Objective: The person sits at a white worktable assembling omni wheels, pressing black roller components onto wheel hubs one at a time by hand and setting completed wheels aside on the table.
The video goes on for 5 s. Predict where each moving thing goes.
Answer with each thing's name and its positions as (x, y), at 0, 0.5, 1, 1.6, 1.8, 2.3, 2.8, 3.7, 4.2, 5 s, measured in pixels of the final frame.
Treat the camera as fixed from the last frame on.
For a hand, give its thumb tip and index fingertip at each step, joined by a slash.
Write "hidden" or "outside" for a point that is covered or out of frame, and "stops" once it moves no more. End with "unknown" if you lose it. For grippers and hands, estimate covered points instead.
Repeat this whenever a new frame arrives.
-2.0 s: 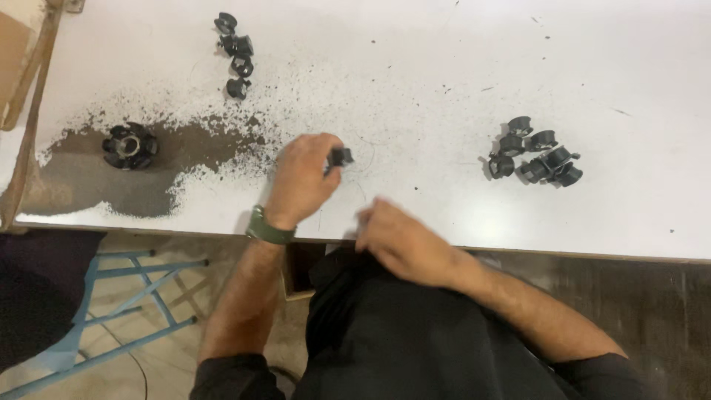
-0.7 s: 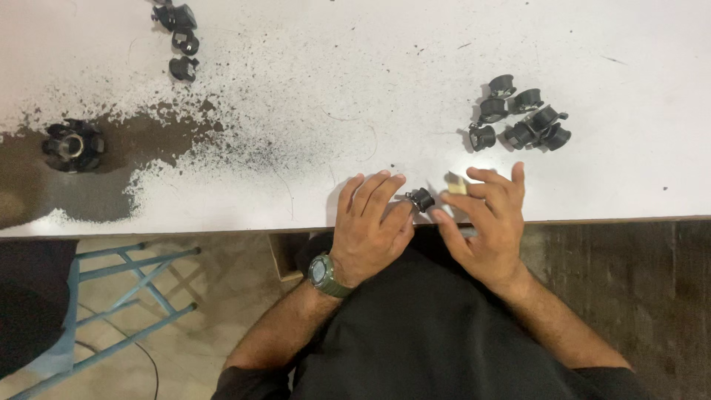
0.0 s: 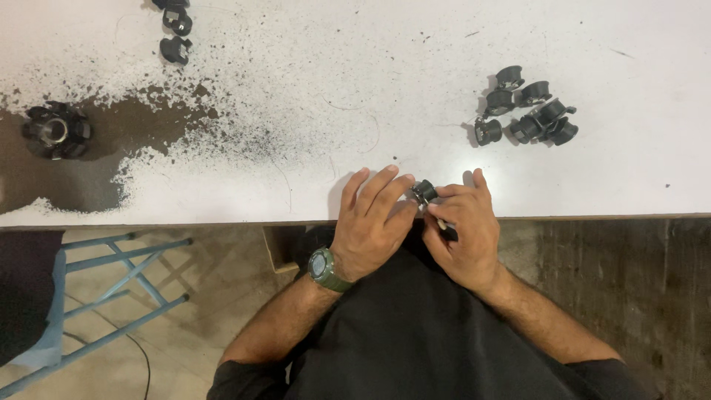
small blade tool with yellowish wrap: (442, 224) (441, 224) (441, 226) (436, 172) (433, 176) (432, 177) (442, 203) (450, 229) (451, 230) (378, 205)
black spool-shaped roller: (423, 192) (423, 193) (421, 191) (420, 190) (420, 195) (421, 198) (425, 197) (430, 200) (431, 200) (522, 145)
left hand: (413, 209)/(412, 205) (407, 206)/(405, 200) (407, 206)/(409, 198) (400, 202)/(400, 193) (402, 204)/(402, 194) (408, 199)/(406, 191) (409, 206)/(400, 204) (419, 211)/(410, 208) (420, 212)/(411, 209) (211, 43)/(182, 29)
right hand: (429, 216)/(433, 210) (430, 216)/(434, 212) (429, 214)/(429, 210) (419, 205)/(428, 179) (418, 209)/(426, 184) (417, 211)/(425, 188) (432, 216)/(437, 206) (436, 220)/(441, 211) (438, 220)/(442, 212) (393, 219)/(386, 212)

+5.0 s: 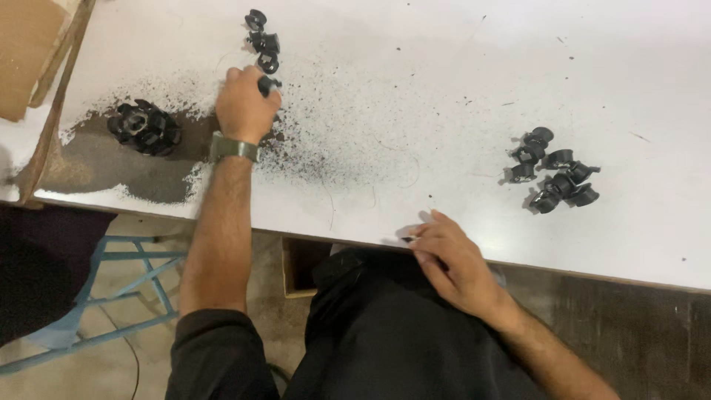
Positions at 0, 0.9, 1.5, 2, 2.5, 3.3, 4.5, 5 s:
small blade tool with yellowish wrap: (409, 239) (469, 214) (471, 219) (486, 242) (470, 264) (464, 265) (483, 238) (468, 219)
black spool-shaped roller: (267, 86) (449, 228) stops
left hand: (289, 86)/(270, 72) (438, 242)/(444, 227) (456, 244)/(461, 228) (448, 269)/(438, 236) (440, 246)/(440, 236) (440, 243)/(442, 239) (431, 241)/(420, 229) (432, 233)/(433, 225)
right hand: (420, 254)/(416, 245) (450, 246)/(459, 223) (452, 246)/(466, 229) (473, 253)/(475, 244) (458, 253)/(464, 246) (450, 255)/(456, 248) (473, 248)/(466, 236) (448, 247)/(460, 225)

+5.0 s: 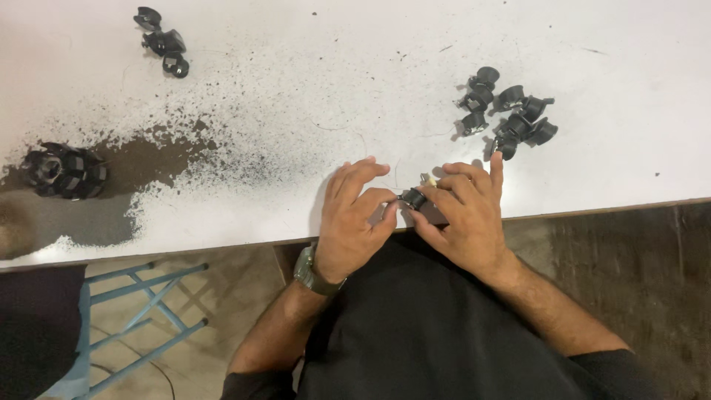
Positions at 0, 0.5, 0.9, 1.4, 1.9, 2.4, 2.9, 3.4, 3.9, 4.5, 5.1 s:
small blade tool with yellowish wrap: (430, 181) (429, 184) (437, 206) (441, 232) (480, 168) (349, 255) (422, 170) (422, 181) (429, 213) (431, 229) (433, 231)
black spool-shaped roller: (412, 199) (413, 203) (415, 200) (416, 202) (463, 142) (469, 139) stops
black spool-shaped roller: (176, 66) (176, 66) (176, 66) (176, 66) (176, 66) (157, 58) (385, 189) (404, 203) stops
left hand: (393, 206)/(392, 199) (395, 205)/(392, 197) (402, 213)/(395, 209) (406, 216)/(397, 212) (325, 175)/(321, 171) (197, 32)/(173, 44) (391, 202)/(382, 177) (394, 212)/(399, 200) (395, 217)/(392, 208) (399, 219)/(397, 216) (395, 214)/(393, 209)
right hand: (416, 215)/(422, 190) (413, 218)/(418, 193) (428, 220)/(430, 209) (426, 221)/(426, 214) (473, 165)/(473, 156) (356, 258)/(345, 245) (418, 211)/(414, 183) (413, 218)/(416, 193) (427, 225)/(421, 216) stops

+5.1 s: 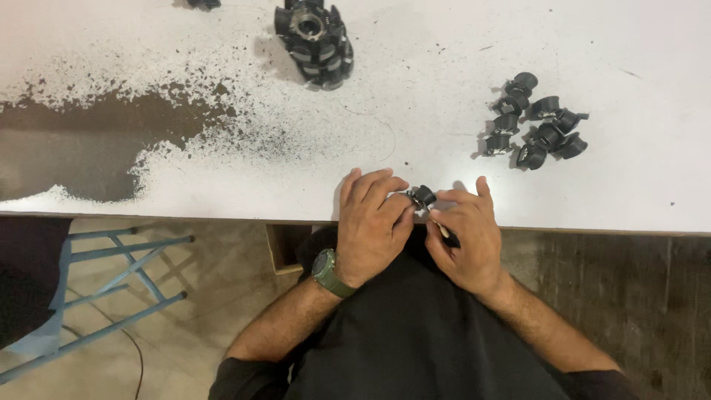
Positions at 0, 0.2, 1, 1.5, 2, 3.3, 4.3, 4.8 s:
small blade tool with yellowish wrap: (444, 231) (443, 233) (446, 174) (442, 185) (438, 188) (443, 189) (444, 236) (446, 240)
left hand: (409, 209)/(407, 203) (410, 211)/(410, 204) (395, 197)/(403, 179) (404, 207)/(404, 202) (408, 212)/(406, 208) (396, 210)/(390, 206) (411, 213)/(412, 203) (412, 215)/(410, 212)
right hand: (433, 223)/(436, 216) (429, 221)/(431, 218) (425, 213)/(434, 181) (422, 217)/(431, 193) (417, 220)/(431, 197) (422, 223)/(433, 199) (432, 229)/(436, 219) (433, 231)/(435, 221)

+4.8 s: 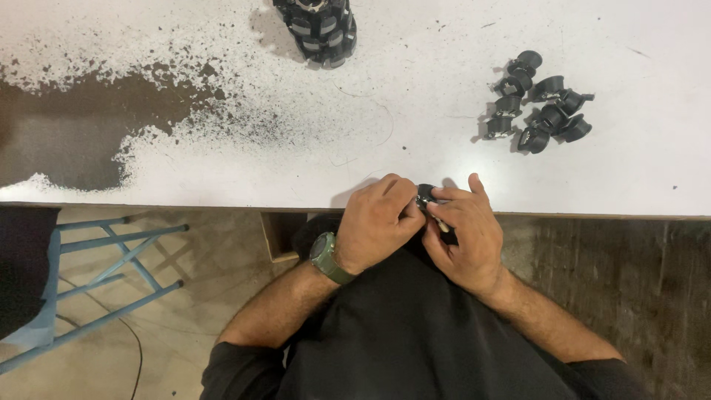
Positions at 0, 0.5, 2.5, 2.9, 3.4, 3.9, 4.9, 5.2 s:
small blade tool with yellowish wrap: (443, 227) (446, 227) (519, 77) (480, 103) (508, 141) (509, 134) (442, 167) (458, 186)
black spool-shaped roller: hidden hidden hidden (316, 122) (396, 136) (387, 126) (420, 183) (421, 182)
black spool-shaped roller: hidden hidden outside (271, 7) (408, 107) stops
bunch of black rollers: (543, 97) (543, 97) (553, 24) (591, 24) stops
left hand: (409, 201)/(407, 199) (410, 204)/(409, 201) outside (346, 148)/(335, 115) (358, 159)/(357, 134) (381, 147)/(399, 126) (399, 201)/(403, 193) (414, 212)/(405, 188)
right hand: (430, 218)/(432, 208) (432, 219)/(435, 208) (516, 80)/(516, 65) (472, 105)/(472, 91) (507, 153)/(520, 137) (509, 150)/(501, 148) (416, 199)/(434, 178) (444, 202)/(444, 193)

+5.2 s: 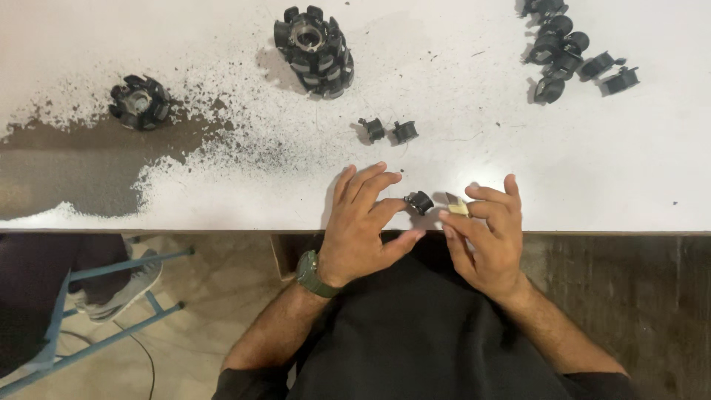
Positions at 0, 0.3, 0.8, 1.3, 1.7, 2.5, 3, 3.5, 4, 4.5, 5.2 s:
small blade tool with yellowish wrap: (457, 206) (442, 233) (439, 238) (441, 239) (441, 243) (441, 185) (438, 191) (440, 192) (440, 194) (441, 235) (450, 243)
left hand: (415, 232)/(404, 209) (409, 221)/(407, 212) (406, 223)/(408, 219) (405, 218)/(403, 215) (405, 220)/(405, 217) (400, 214)/(396, 202) (397, 217)/(398, 212) (396, 216)/(396, 212) (399, 213)/(396, 207) (412, 220)/(404, 215) (413, 224)/(409, 218)
right hand: (444, 221)/(442, 213) (433, 231)/(438, 221) (426, 229)/(429, 222) (429, 229)/(432, 222) (427, 228)/(429, 226) (422, 218)/(427, 192) (418, 225)/(426, 201) (419, 224)/(428, 204) (420, 227)/(427, 204) (434, 233)/(440, 221) (435, 231)/(435, 226)

